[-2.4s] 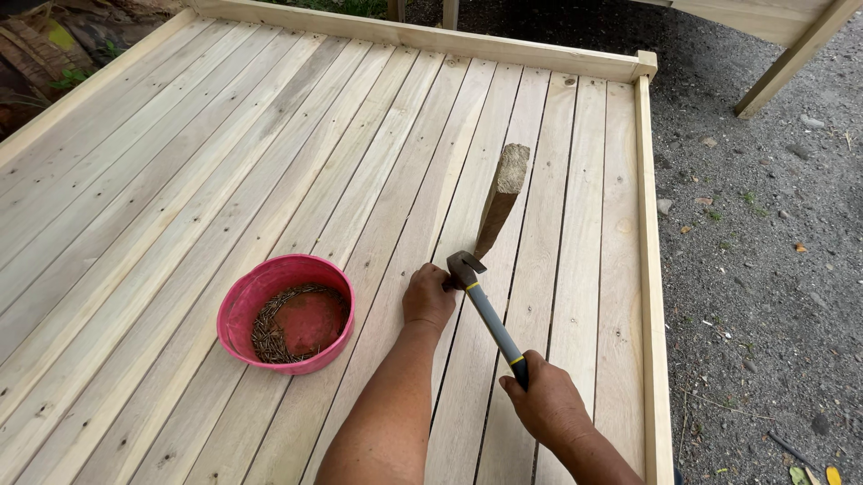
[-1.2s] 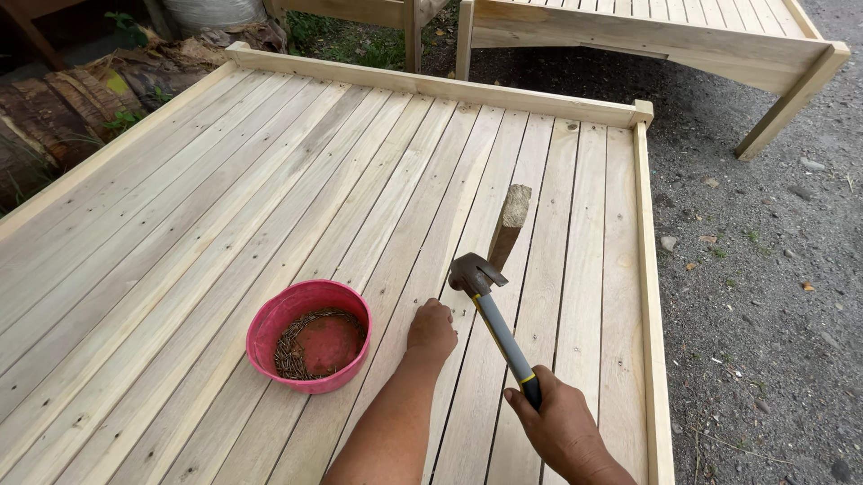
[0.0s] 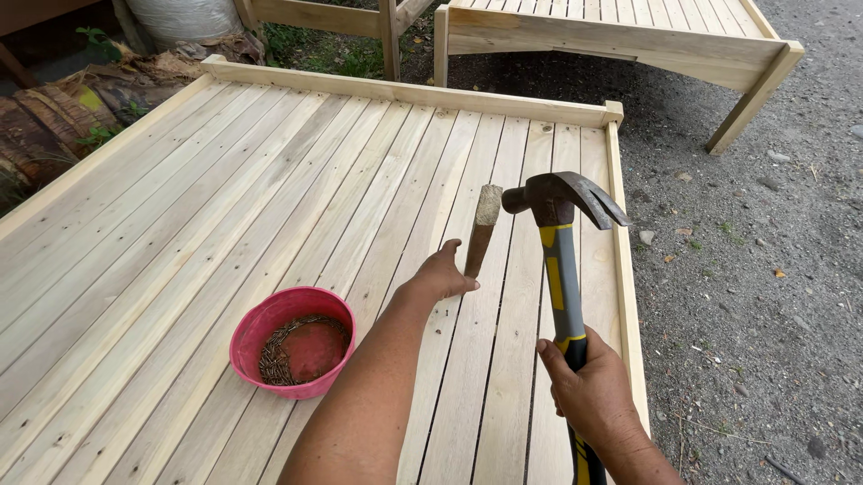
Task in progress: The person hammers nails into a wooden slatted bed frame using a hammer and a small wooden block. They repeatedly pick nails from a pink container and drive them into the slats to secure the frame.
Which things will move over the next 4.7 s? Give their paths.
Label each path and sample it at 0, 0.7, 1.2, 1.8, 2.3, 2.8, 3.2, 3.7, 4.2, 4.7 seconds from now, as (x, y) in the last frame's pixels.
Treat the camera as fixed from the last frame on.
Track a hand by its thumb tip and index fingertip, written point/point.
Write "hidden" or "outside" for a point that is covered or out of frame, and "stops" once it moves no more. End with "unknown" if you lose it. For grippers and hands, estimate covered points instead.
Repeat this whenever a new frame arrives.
claw hammer with grey and yellow handle: (565, 303) (499, 333) (497, 348) (496, 344) (506, 354) (502, 347) (498, 327) (499, 328) (505, 342) (498, 347)
left hand: (474, 289)/(454, 244) (422, 343)/(431, 313) (418, 350)/(435, 315) (418, 350)/(433, 312) (433, 394)/(431, 325) (434, 385)/(433, 316) (441, 367)/(420, 304) (440, 379)/(422, 308) (435, 344)/(425, 311) (442, 378)/(425, 309)
right hand: (537, 342)/(552, 357) (499, 383)/(514, 395) (502, 397)/(514, 406) (504, 392)/(516, 400) (505, 412)/(527, 400) (502, 398)/(525, 398) (487, 353)/(508, 357) (490, 355)/(511, 363) (497, 369)/(518, 380) (496, 381)/(519, 392)

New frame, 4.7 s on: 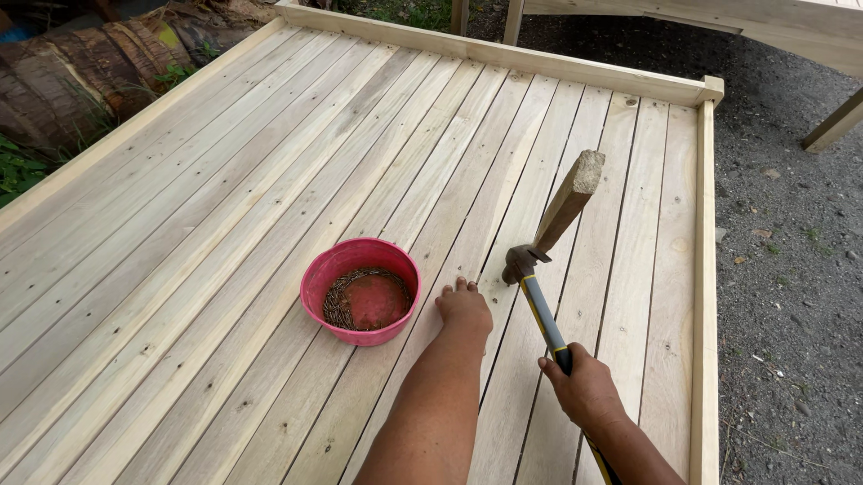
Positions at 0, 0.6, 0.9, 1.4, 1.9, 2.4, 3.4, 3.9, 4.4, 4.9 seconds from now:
claw hammer with grey and yellow handle: (546, 326) (544, 323) (551, 318) (546, 305) (543, 326) (523, 321) (571, 345) (579, 347) (536, 331) (543, 332)
tapered wooden block: (568, 202) (568, 202) (568, 202) (568, 202) (568, 202) (568, 202) (568, 202) (584, 191) stops
left hand: (482, 349)/(471, 279) (480, 317)/(470, 279) (479, 346)/(470, 284) (478, 335)/(468, 285) (478, 355)/(468, 284) (476, 358)/(446, 299) (490, 338)/(456, 288) (574, 198)/(561, 140) (553, 198)/(559, 153) (559, 197)/(563, 161)
right hand: (541, 359)/(562, 373) (536, 356)/(554, 371) (545, 348)/(561, 359) (534, 338)/(552, 352) (544, 366)/(560, 377) (523, 360)/(542, 374) (566, 389)/(581, 404) (568, 386)/(584, 401) (530, 375)/(548, 383) (531, 370)/(544, 386)

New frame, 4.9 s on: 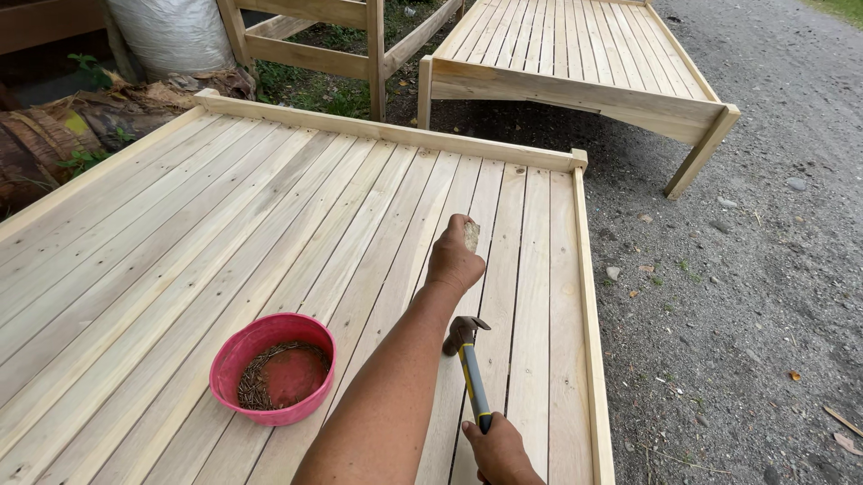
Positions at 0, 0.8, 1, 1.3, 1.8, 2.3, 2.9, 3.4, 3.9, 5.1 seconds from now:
claw hammer with grey and yellow handle: (473, 383) (496, 400) (498, 401) (488, 405) (486, 403) (471, 394) (484, 399) (480, 384) (483, 373) (498, 378)
tapered wooden block: (465, 252) (453, 294) (453, 296) (462, 262) (459, 266) (444, 269) (463, 270) (480, 276) (454, 272) (496, 302)
left hand: (469, 255)/(468, 223) (470, 276)/(462, 266) (465, 280)/(457, 270) (468, 248)/(452, 234) (464, 264)/(442, 227) (446, 278)/(435, 240) (462, 278)/(452, 242) (482, 283)/(477, 248) (471, 281)/(463, 245) (507, 309)/(506, 268)
right hand: (465, 424)/(480, 438) (487, 400)/(488, 423) (489, 407)/(491, 429) (471, 421)/(477, 441) (471, 429)/(479, 445) (463, 439)/(476, 449) (477, 427)/(482, 442) (467, 414)/(478, 429) (478, 406)/(492, 420) (489, 408)/(501, 424)

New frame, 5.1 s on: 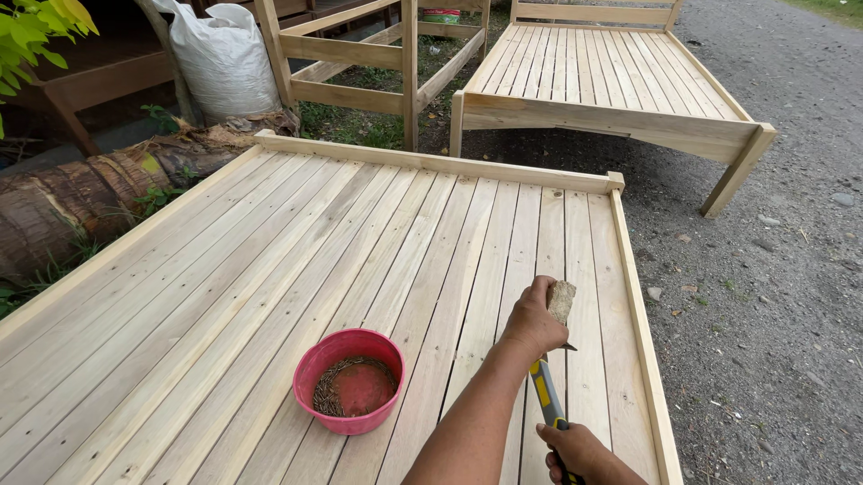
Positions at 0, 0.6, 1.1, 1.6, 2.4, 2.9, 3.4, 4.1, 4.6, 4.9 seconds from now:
claw hammer with grey and yellow handle: (546, 397) (589, 409) (608, 395) (664, 431) (685, 364) (688, 362) (675, 377) (696, 358) (701, 357) (736, 352)
tapered wooden block: (556, 315) (552, 306) (581, 315) (629, 325) (629, 317) (633, 321) (628, 337) (629, 324) (629, 327) (628, 317)
left hand: (556, 326)/(553, 287) (554, 322)/(531, 268) (592, 316)/(548, 271) (631, 337)/(593, 286) (629, 336)/(597, 283) (631, 333)/(602, 289) (636, 339)/(609, 300) (621, 340)/(596, 295) (615, 345)/(597, 299) (612, 342)/(593, 296)
right hand: (538, 428)/(552, 445) (578, 434)/(589, 453) (598, 425)/(609, 443) (647, 448)/(657, 469) (666, 391)/(682, 401) (673, 394)/(688, 410) (660, 408)/(679, 412) (676, 390)/(692, 403) (692, 380)/(713, 397) (711, 377)/(725, 404)

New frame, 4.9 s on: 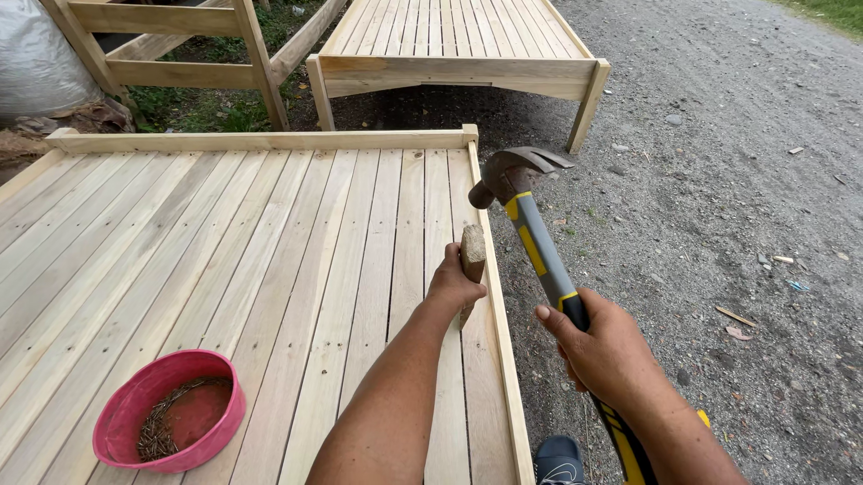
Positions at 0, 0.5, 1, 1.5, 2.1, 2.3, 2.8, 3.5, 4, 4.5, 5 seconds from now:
claw hammer with grey and yellow handle: (557, 283) (531, 306) (391, 359) (378, 387) (456, 384) (462, 389) (440, 375) (464, 365) (488, 364) (512, 380) (512, 387)
pink plastic bowl of nails: (170, 411) (170, 411) (170, 411) (201, 398) (303, 345) stops
small metal nail: hidden hidden hidden hidden hidden hidden hidden (328, 335) (330, 307) (418, 312) (439, 347)
left hand: (483, 292)/(462, 252) (491, 291)/(462, 248) (378, 316)/(351, 297) (298, 366)/(292, 359) (341, 344)/(325, 323) (350, 348)/(336, 323) (340, 334)/(344, 332) (331, 335)/(333, 335) (337, 309)/(337, 304) (419, 310)/(420, 309) (437, 342)/(438, 342)
right hand: (538, 312)/(555, 331) (519, 341)/(539, 357) (387, 398)/(409, 411) (373, 422)/(394, 436) (449, 413)/(463, 431) (459, 422)/(471, 439) (453, 415)/(472, 416) (479, 403)/(495, 406) (508, 403)/(522, 399) (534, 425)/(546, 420) (534, 438)/(549, 437)

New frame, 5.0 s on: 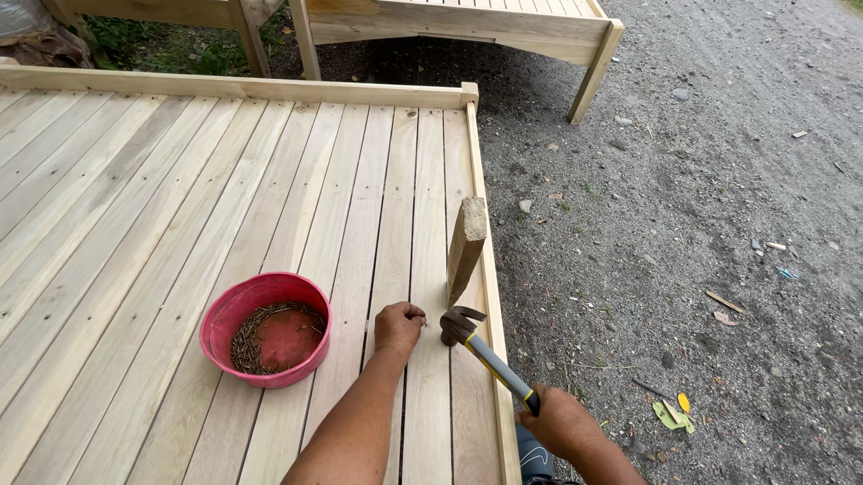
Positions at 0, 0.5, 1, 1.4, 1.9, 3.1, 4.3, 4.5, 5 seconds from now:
claw hammer with grey and yellow handle: (498, 366) (498, 370) (498, 372) (498, 372) (498, 372) (471, 343) (486, 352) (489, 353) (488, 339)
left hand: (422, 317)/(423, 317) (418, 320)/(420, 321) (421, 322)/(422, 323) (414, 322)/(415, 322) (412, 321)/(414, 323) (416, 328)/(416, 326) (435, 330)/(433, 328) (436, 331)/(434, 330) (402, 323)/(410, 314)
right hand: (517, 418)/(531, 418) (518, 422)/(531, 423) (516, 423)/(530, 426) (516, 423)/(530, 424) (516, 424)/(529, 424) (479, 388)/(502, 401) (497, 399)/(519, 411) (498, 401)/(519, 413) (500, 388)/(522, 394)

